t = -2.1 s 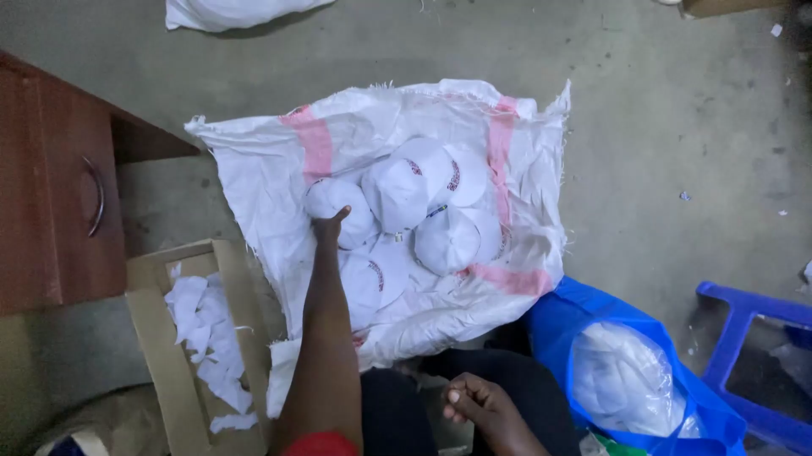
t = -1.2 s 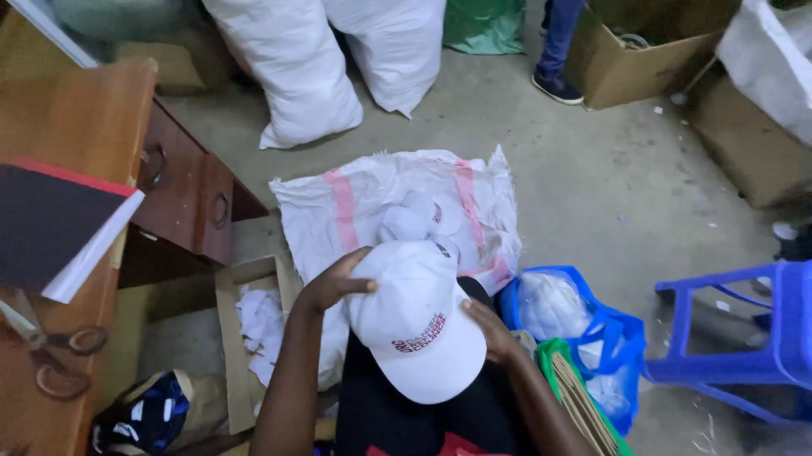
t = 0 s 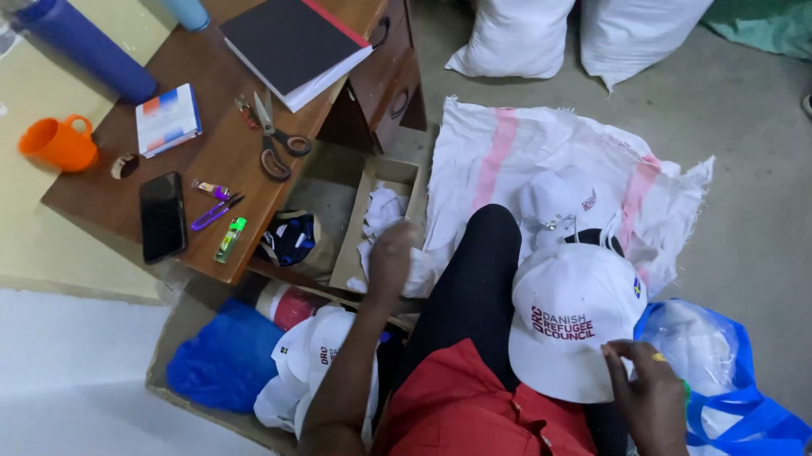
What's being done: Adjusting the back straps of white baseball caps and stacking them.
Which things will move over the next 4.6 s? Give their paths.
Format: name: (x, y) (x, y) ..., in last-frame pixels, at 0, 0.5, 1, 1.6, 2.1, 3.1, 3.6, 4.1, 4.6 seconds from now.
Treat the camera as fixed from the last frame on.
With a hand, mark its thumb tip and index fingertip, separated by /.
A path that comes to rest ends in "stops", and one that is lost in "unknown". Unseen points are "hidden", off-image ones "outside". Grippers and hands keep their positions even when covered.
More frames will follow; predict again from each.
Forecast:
white baseball cap with logos: (575, 319) (569, 301) (600, 303) (571, 246) (574, 305) (525, 298) stops
white baseball cap with logos: hidden hidden (587, 374) (627, 303) stops
purple thread snips: (216, 212) (211, 213) (334, 259) (546, 337) (528, 303) (533, 321) (534, 346) (535, 357) (545, 362)
left hand: (406, 242)/(408, 231) (203, 228)/(194, 214) unknown
right hand: (604, 360)/(612, 353) (569, 388)/(547, 354) (594, 375)/(591, 358) (629, 360)/(618, 333) (634, 373)/(600, 323) (533, 396)/(554, 335) (539, 387)/(553, 341) (549, 369)/(556, 350) (549, 374)/(553, 355)

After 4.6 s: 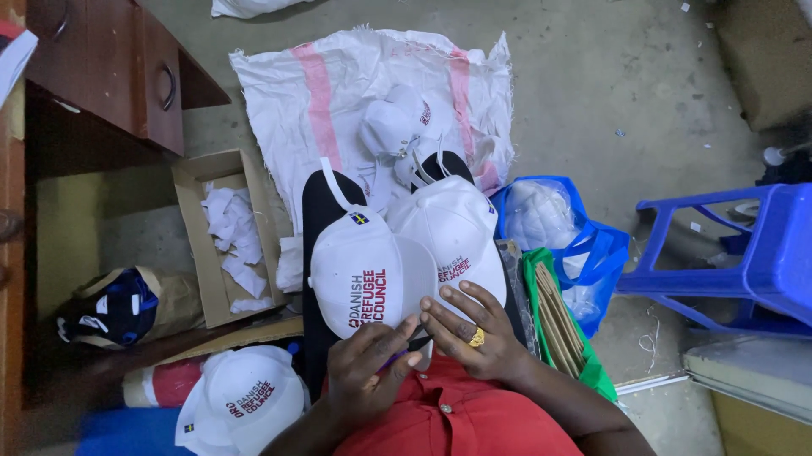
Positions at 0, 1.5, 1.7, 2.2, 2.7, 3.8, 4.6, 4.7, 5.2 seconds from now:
white baseball cap with logos: (369, 276) (367, 284) (367, 284) (375, 285) (367, 269) (364, 252) (397, 268) (395, 268) (376, 273)
purple thread snips: (407, 345) (364, 359) (368, 341) (335, 267) (270, 266) (293, 310) (394, 316) (392, 322) (374, 319)
left hand: (417, 355)/(411, 320) (397, 356)/(401, 331) (388, 332)/(402, 318) (334, 280)/(339, 255) (282, 260)/(287, 228) (334, 302)/(318, 262) (396, 329)/(395, 291) (395, 332)/(394, 292) (382, 336)/(386, 303)
right hand: (427, 338)/(422, 320) (423, 337)/(416, 306) (418, 326)/(429, 270) (436, 291)/(415, 277) (442, 328)/(409, 286) (401, 361)/(373, 304) (449, 300)/(427, 287) (447, 299)/(425, 305) (432, 303)/(421, 323)

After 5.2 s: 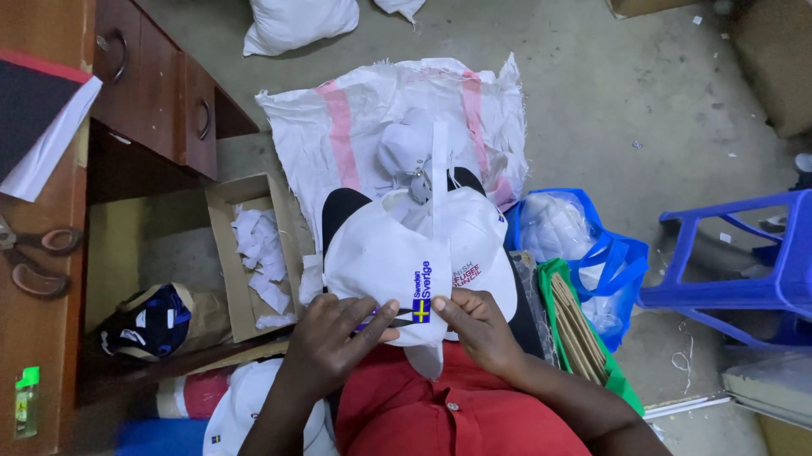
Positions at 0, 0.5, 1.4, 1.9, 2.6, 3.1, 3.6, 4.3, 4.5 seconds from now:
purple thread snips: (384, 318) (382, 315) (384, 319) (383, 317) (383, 312) (393, 309) (396, 319) (400, 325) (392, 310)
left hand: (392, 335)/(394, 302) (387, 331)/(400, 306) (394, 335)/(395, 307) (397, 332)/(398, 308) (394, 324)/(396, 303) (397, 319)/(398, 298) (398, 331)/(404, 306) (405, 338)/(411, 311) (398, 324)/(400, 298)
right hand: (439, 304)/(429, 323) (436, 308)/(418, 319) (438, 308)/(417, 318) (437, 309)/(418, 322) (436, 309)/(419, 320) (438, 307)/(422, 318) (447, 300)/(419, 309) (441, 305)/(419, 320) (440, 305)/(414, 306)

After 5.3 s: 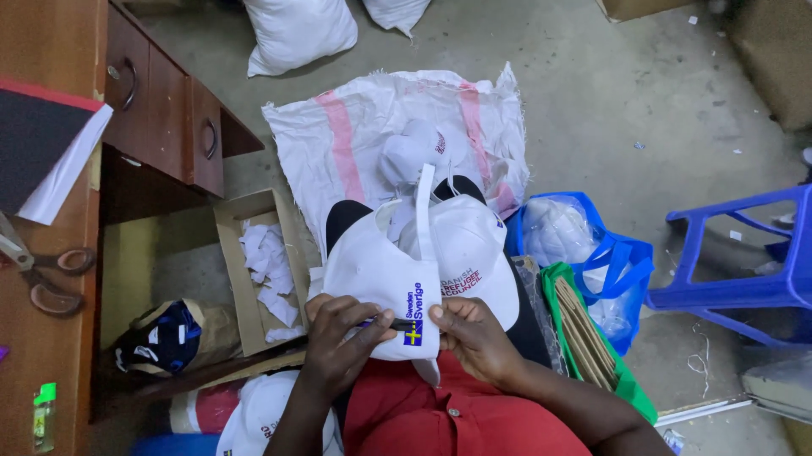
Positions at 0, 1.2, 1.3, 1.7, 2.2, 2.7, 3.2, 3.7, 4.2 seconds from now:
purple thread snips: (387, 323) (418, 372) (417, 362) (390, 373) (375, 319) (390, 330) (384, 332) (383, 322) (368, 320)
left hand: (394, 335)/(394, 315) (410, 334)/(414, 317) (408, 321)/(409, 313) (412, 350)/(408, 355) (387, 336)/(370, 288) (395, 339)/(398, 302) (390, 338)/(397, 308) (388, 333)/(387, 299) (373, 324)/(370, 294)
right hand: (435, 313)/(418, 322) (433, 314)/(431, 336) (432, 310)/(428, 332) (434, 300)/(425, 323) (432, 326)/(423, 304) (434, 331)/(435, 323) (431, 333)/(435, 327) (426, 345)/(432, 337) (429, 340)/(434, 332)

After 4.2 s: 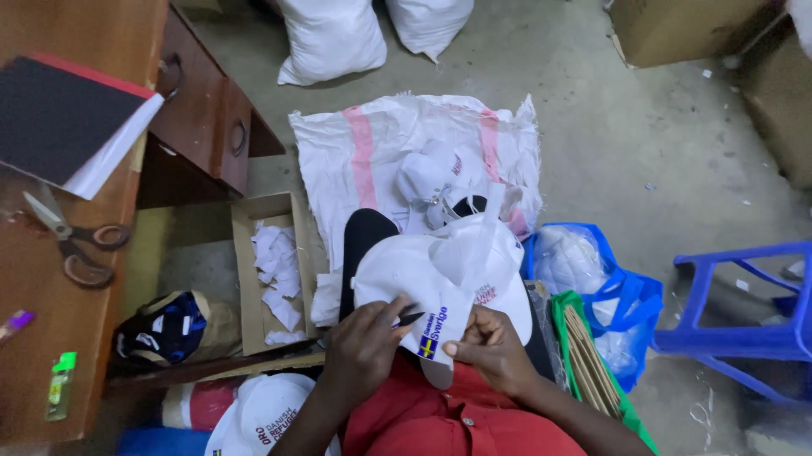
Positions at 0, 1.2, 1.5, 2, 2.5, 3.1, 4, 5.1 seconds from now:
white baseball cap with logos: (409, 296) (423, 298) (413, 287) (416, 286) (375, 307) (375, 325) (371, 265) (381, 266)
purple thread snips: (402, 318) (72, 335) stops
left hand: (396, 325)/(397, 295) (370, 294)/(375, 271) (439, 369)/(449, 348) (416, 333)/(413, 318) (413, 313)/(404, 273) (367, 396)/(382, 402) (392, 312)/(383, 290) (401, 308)/(388, 297)
right hand: (447, 347)/(453, 339) (455, 335)/(445, 294) (456, 307)/(444, 278) (444, 325)/(441, 294) (407, 351)/(415, 354) (414, 251)/(392, 260) (392, 274)/(383, 292) (405, 294)/(400, 289)

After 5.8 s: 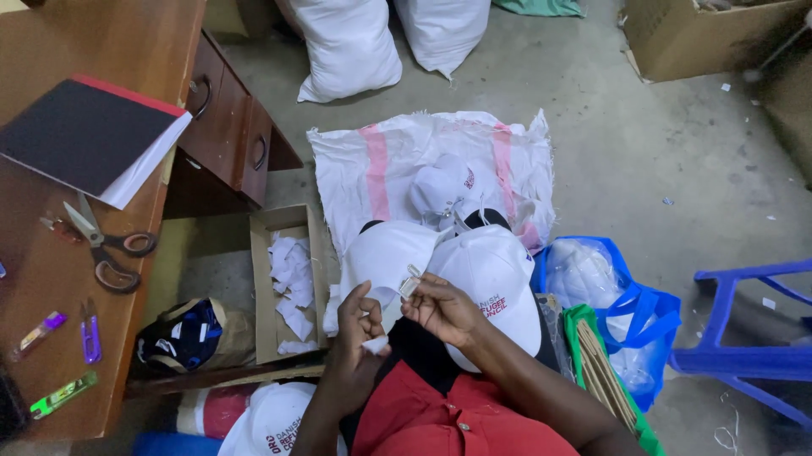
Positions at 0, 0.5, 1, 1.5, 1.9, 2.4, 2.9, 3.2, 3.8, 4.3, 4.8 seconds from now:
left hand: (395, 344)/(371, 288) (385, 316)/(385, 337) (388, 317)/(391, 337) (394, 317)/(389, 329) (399, 319)/(400, 324) (401, 320)/(405, 329) (404, 314)/(408, 318) (406, 317)/(405, 329) (407, 327)/(413, 327) stops
right hand: (419, 286)/(412, 281) (419, 284)/(409, 278) (415, 289)/(406, 282) (412, 294)/(406, 284) (411, 296)/(406, 290) (414, 302)/(408, 293) (416, 298)/(410, 290) (414, 307)/(410, 298) stops

